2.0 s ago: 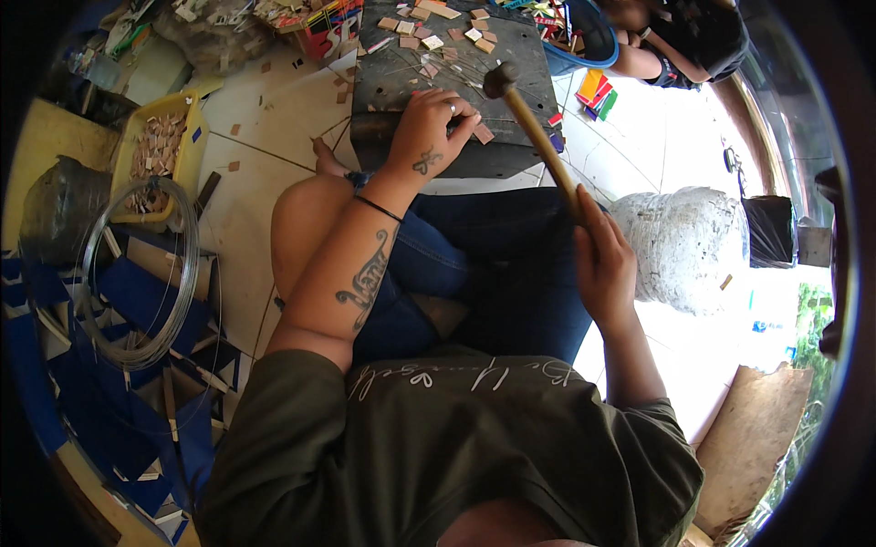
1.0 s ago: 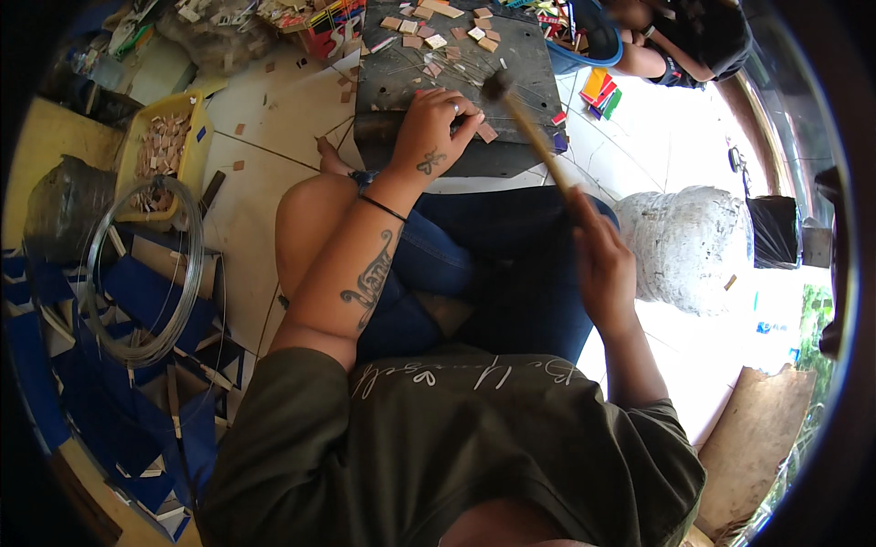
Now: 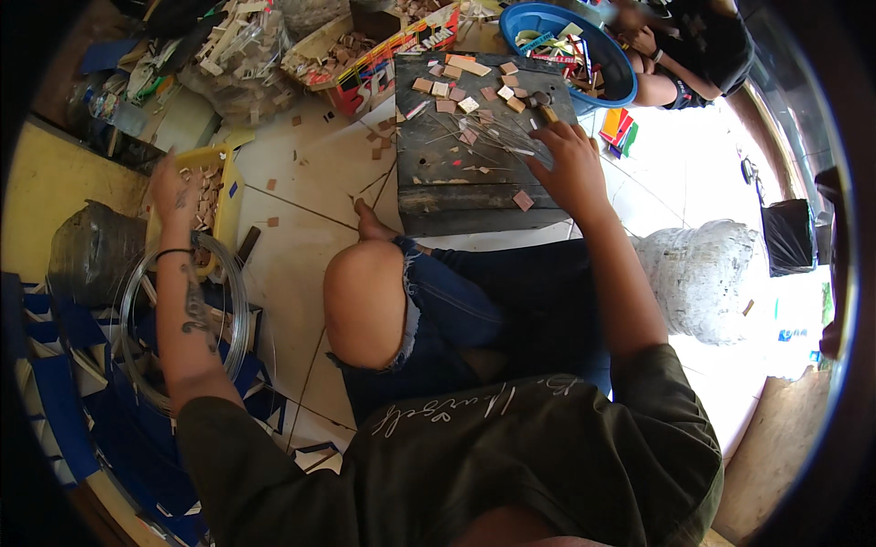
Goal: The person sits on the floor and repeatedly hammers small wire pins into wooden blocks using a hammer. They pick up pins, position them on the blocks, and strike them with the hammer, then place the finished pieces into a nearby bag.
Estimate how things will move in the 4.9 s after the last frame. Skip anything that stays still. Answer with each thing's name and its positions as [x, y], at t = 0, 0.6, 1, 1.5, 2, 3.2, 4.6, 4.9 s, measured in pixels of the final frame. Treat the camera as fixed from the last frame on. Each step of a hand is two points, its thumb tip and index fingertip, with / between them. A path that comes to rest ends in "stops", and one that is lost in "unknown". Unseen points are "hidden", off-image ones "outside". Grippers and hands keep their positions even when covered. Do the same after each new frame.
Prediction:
small wooden block: hidden [413, 83] [463, 116] [507, 177] stops
thin wire pin: hidden hidden [517, 133] [523, 155] [516, 175] [514, 175] stops
left hand: [196, 165]/[183, 147] [408, 88]/[403, 78] [465, 125]/[460, 111] [507, 182]/[501, 175] [508, 185]/[504, 178] [508, 184]/[501, 174] stops
right hand: [534, 160]/[536, 136] [496, 139]/[502, 136] [521, 132]/[522, 129] [531, 165]/[535, 160] [520, 172]/[525, 167] [519, 172]/[524, 166] [516, 172]/[520, 166] [513, 173]/[517, 167]

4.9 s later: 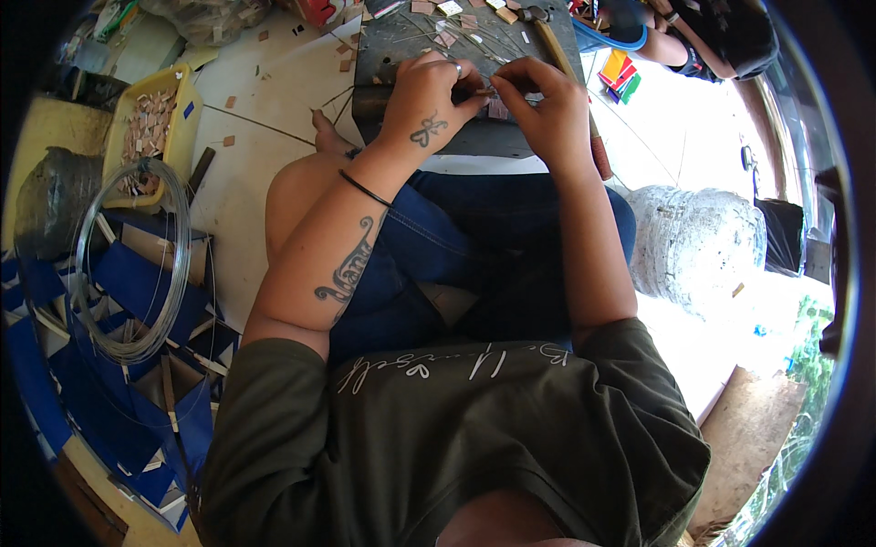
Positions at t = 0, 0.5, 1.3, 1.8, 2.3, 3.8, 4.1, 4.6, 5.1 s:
wooden-handled hammer: [558, 57] [558, 57] [570, 94] [561, 128] [561, 126] [534, 145] [535, 146] [549, 139] [543, 146]
small wooden block: [483, 92] [480, 83] [484, 84] [482, 84] [480, 81] [449, 92] [448, 93] [441, 90] [446, 101]
left hand: [484, 98]/[477, 83] [495, 88]/[484, 89] [496, 86]/[485, 86] [494, 86]/[482, 89] [494, 86]/[481, 91] [443, 100]/[451, 96] [439, 99]/[449, 98] [441, 95]/[450, 87] [444, 103]/[450, 98]
right hand: [496, 82]/[501, 76] [532, 82]/[552, 64] [589, 166]/[587, 131] [596, 207]/[599, 156] [595, 202]/[598, 152] [556, 199]/[559, 156] [552, 210]/[551, 163] [566, 202]/[570, 159] [562, 207]/[564, 167]

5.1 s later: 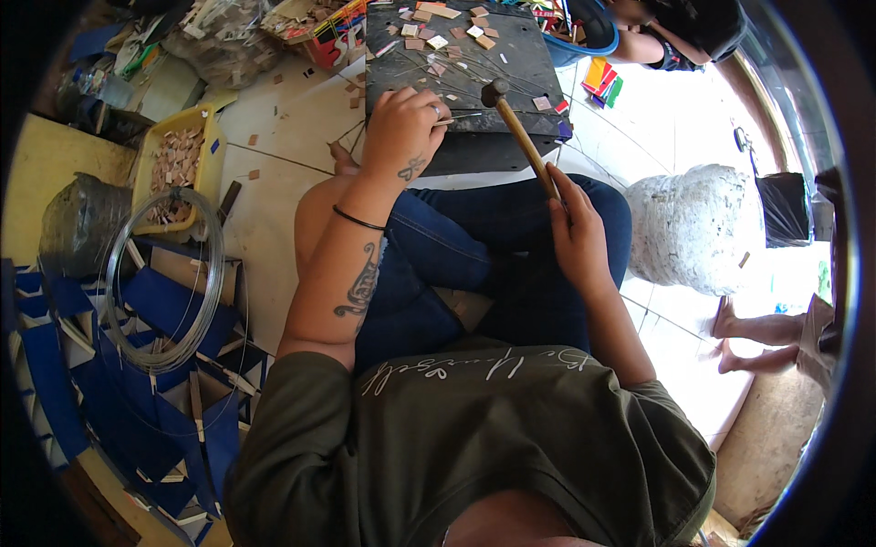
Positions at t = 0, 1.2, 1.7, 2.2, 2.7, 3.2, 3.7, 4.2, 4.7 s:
wooden-handled hammer: [528, 148] [530, 142] [528, 119] [522, 133] [519, 129] [560, 85] [529, 63] [526, 56] [526, 56]
small wooden block: [443, 122] [440, 102] [452, 102] [454, 103] [454, 104] [450, 99] hidden hidden hidden
left hand: [442, 124]/[446, 118] [448, 107]/[448, 103] [463, 100]/[454, 106] [461, 102]/[455, 105] [460, 102]/[453, 104] [454, 98]/[450, 96] [166, 157]/[160, 156] [335, 50]/[329, 25] [478, 21]/[466, 10]
right hand: [554, 199]/[551, 163] [554, 192]/[552, 161] [565, 176]/[559, 134] [566, 179]/[554, 131] [564, 175]/[553, 126] [576, 119]/[575, 90] [507, 90]/[509, 68] [481, 74]/[484, 74] [504, 68]/[503, 57]

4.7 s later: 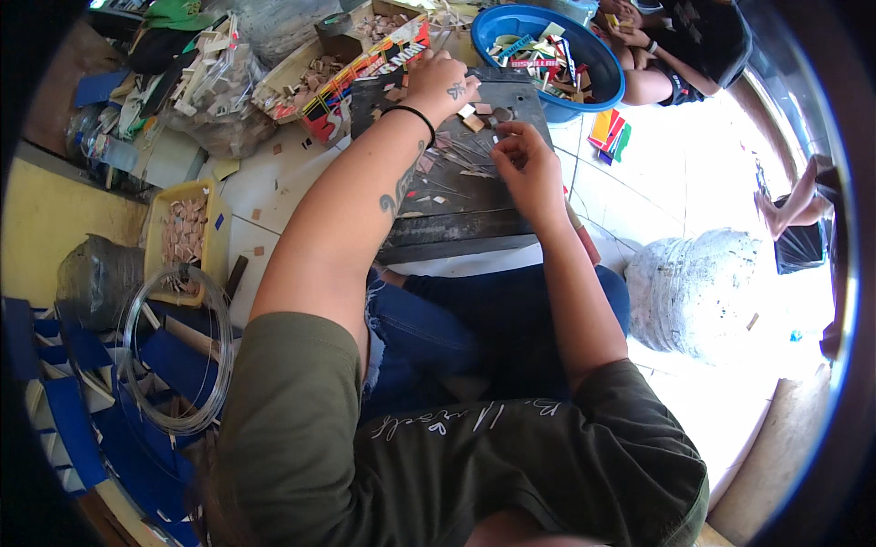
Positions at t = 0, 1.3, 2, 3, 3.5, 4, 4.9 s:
wooden-handled hammer: [520, 137] [520, 137] [520, 137] [535, 167] [558, 212] [550, 238] [553, 233]
thin wire pin: [494, 145] [484, 200] [477, 204] hidden hidden hidden hidden
left hand: [473, 87]/[459, 73] [471, 212]/[465, 202] [473, 214]/[467, 205] [482, 205]/[472, 203] stops
right hand: [497, 152]/[497, 138] [490, 193]/[494, 186] [481, 199]/[485, 191] [529, 189]/[550, 164] [591, 267]/[586, 224] [583, 301]/[572, 256] [582, 297]/[578, 257]

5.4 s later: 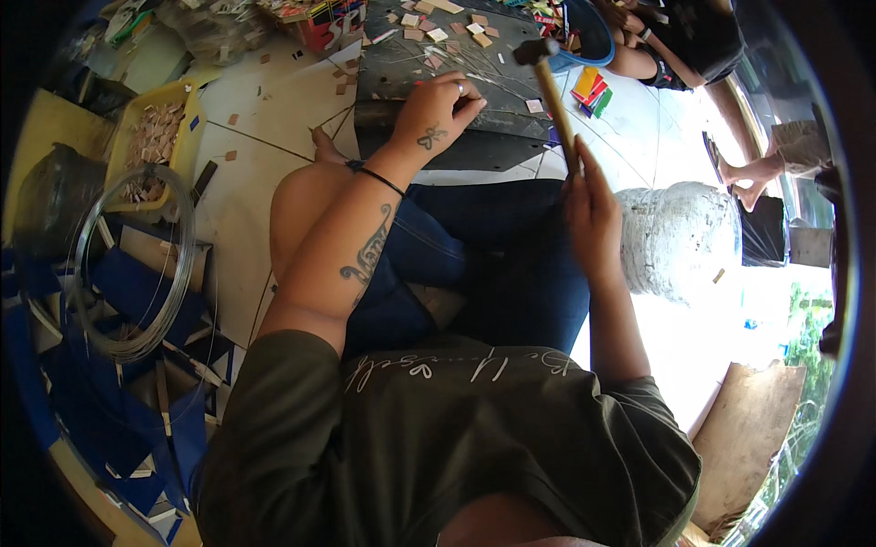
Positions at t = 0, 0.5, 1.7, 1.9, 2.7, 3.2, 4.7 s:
wooden-handled hammer: [560, 118] [536, 72] [538, 74] [538, 74] [538, 74] [538, 74] [567, 120]
small wooden block: [472, 98] [186, 88] hidden hidden hidden hidden hidden
small wooden block: hidden hidden [484, 39] [475, 104] [477, 108] [475, 106] [476, 95]
thin wire pin: hidden hidden [531, 88] [514, 105] [487, 101] [484, 100] hidden
left hand: [484, 102]/[476, 100] [184, 92]/[180, 93] [489, 47]/[481, 42] [474, 106]/[472, 98] [477, 113]/[473, 105] [475, 112]/[472, 102] [488, 101]/[477, 103]
right hand: [573, 177]/[574, 139] [525, 94]/[530, 75] [539, 87]/[536, 81] [524, 93]/[522, 89] [494, 97]/[499, 95] [489, 96]/[495, 92] [591, 199]/[587, 157]

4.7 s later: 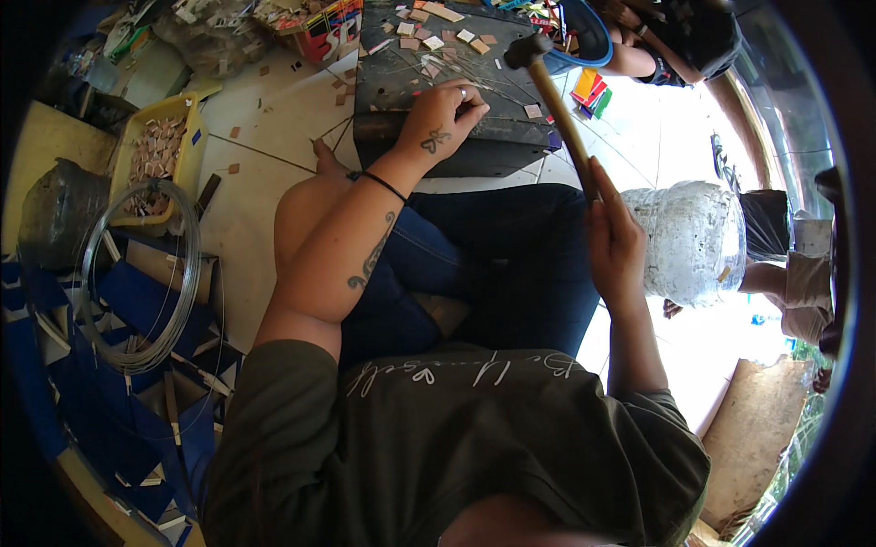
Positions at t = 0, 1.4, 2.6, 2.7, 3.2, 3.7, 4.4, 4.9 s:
wooden-handled hammer: [565, 126] [555, 100] [536, 79] stops
small wooden block: [474, 103] [448, 91] hidden hidden hidden hidden hidden hidden
small wooden block: hidden hidden hidden [418, 11] [470, 102] [468, 114] stops
thin wire pin: hidden hidden [497, 69] [500, 97] [498, 72] [488, 89] [479, 107] [478, 108]
left hand: [486, 108]/[476, 111] [460, 94]/[452, 92] [414, 19]/[414, 6] [418, 24]/[417, 14] [467, 108]/[465, 99] [468, 122]/[463, 112] stops
right hand: [592, 204]/[586, 162] [571, 138]/[574, 115] [498, 81]/[510, 82] [501, 80]/[506, 84] [496, 88]/[497, 75] [500, 95]/[499, 89] [484, 103]/[486, 99] [484, 103]/[486, 97]

